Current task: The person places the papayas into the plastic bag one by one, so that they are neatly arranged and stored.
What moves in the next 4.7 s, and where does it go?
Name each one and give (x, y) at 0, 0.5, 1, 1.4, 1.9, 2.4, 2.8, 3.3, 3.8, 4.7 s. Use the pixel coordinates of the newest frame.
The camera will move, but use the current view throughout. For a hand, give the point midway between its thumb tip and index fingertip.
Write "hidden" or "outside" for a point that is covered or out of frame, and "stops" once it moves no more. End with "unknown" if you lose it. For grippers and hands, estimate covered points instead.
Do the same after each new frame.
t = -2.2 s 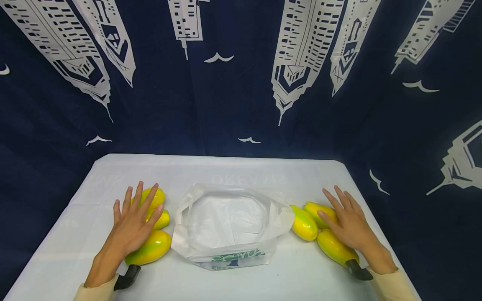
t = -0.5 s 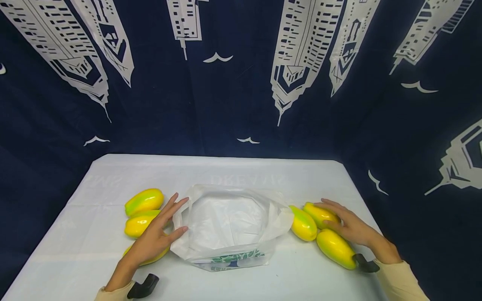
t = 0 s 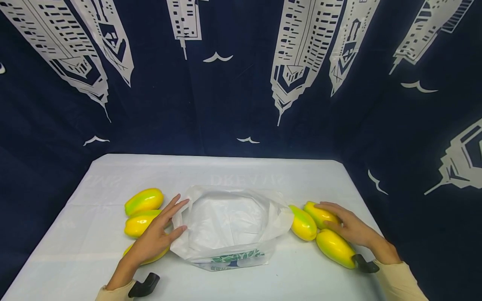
yellow-green papaya: (322, 215) (324, 212) (323, 208) (317, 201) (303, 196) (283, 195) (261, 197) (238, 206) (223, 217) (207, 240)
right hand: (324, 214) (327, 210) (327, 205) (322, 200) (309, 196) (288, 195) (267, 199) (243, 207) (228, 218) (211, 238)

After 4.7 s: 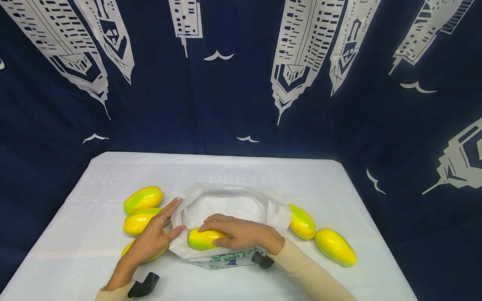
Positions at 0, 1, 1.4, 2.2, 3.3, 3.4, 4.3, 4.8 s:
right hand: (211, 236) (210, 234) (211, 229) (255, 203) (326, 217) (328, 218) (332, 236) (332, 239)

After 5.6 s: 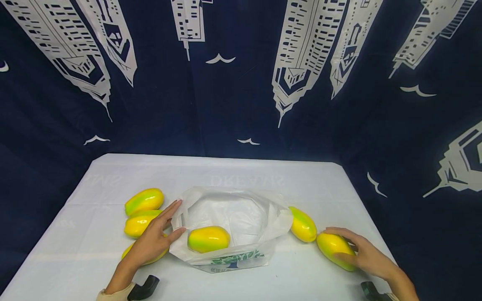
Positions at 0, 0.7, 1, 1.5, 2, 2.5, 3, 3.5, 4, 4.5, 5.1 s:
yellow-green papaya: (337, 252) (340, 246) (339, 241) (332, 232) (321, 225) (310, 217) (295, 211) (274, 208) (254, 213) (247, 221) (246, 230)
right hand: (332, 242) (336, 236) (334, 231) (327, 224) (317, 218) (306, 211) (291, 207) (271, 206) (251, 212) (243, 220) (245, 228)

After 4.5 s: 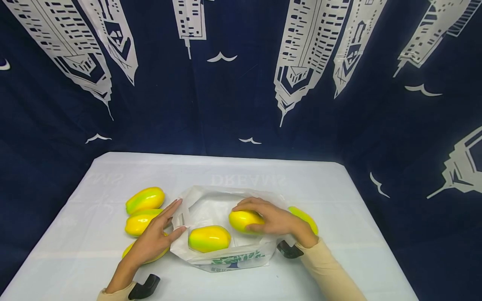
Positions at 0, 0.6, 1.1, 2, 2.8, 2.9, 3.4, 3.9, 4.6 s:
yellow-green papaya: (248, 222) (247, 230) (245, 234) stops
right hand: (244, 220) (246, 228) (245, 228) (247, 222) (278, 201) (284, 200) (308, 205) (312, 214) (307, 219)

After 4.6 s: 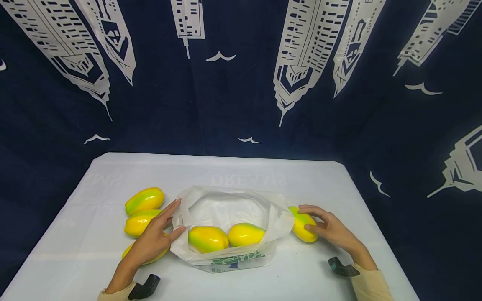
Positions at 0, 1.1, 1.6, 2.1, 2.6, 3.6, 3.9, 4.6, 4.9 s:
yellow-green papaya: (304, 225) (304, 223) (308, 218) (309, 213) (301, 205) (278, 199) (267, 198) (239, 201) (228, 204)
right hand: (307, 218) (311, 219) (315, 213) (316, 208) (309, 202) (285, 197) (274, 197) (245, 200) (234, 203)

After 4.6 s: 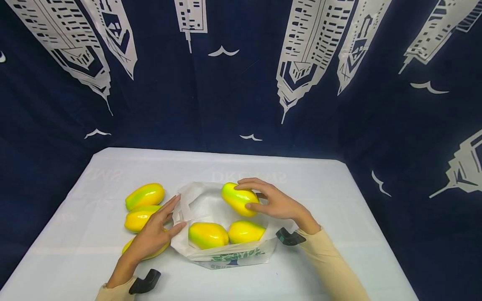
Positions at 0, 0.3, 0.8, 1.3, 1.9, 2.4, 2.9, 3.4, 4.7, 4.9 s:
yellow-green papaya: (240, 199) (229, 201) (219, 207) (213, 210) (212, 216) stops
right hand: (246, 198) (235, 200) (223, 205) (217, 208) (216, 212) (215, 214) (217, 210) (230, 195) (291, 200) (287, 204)

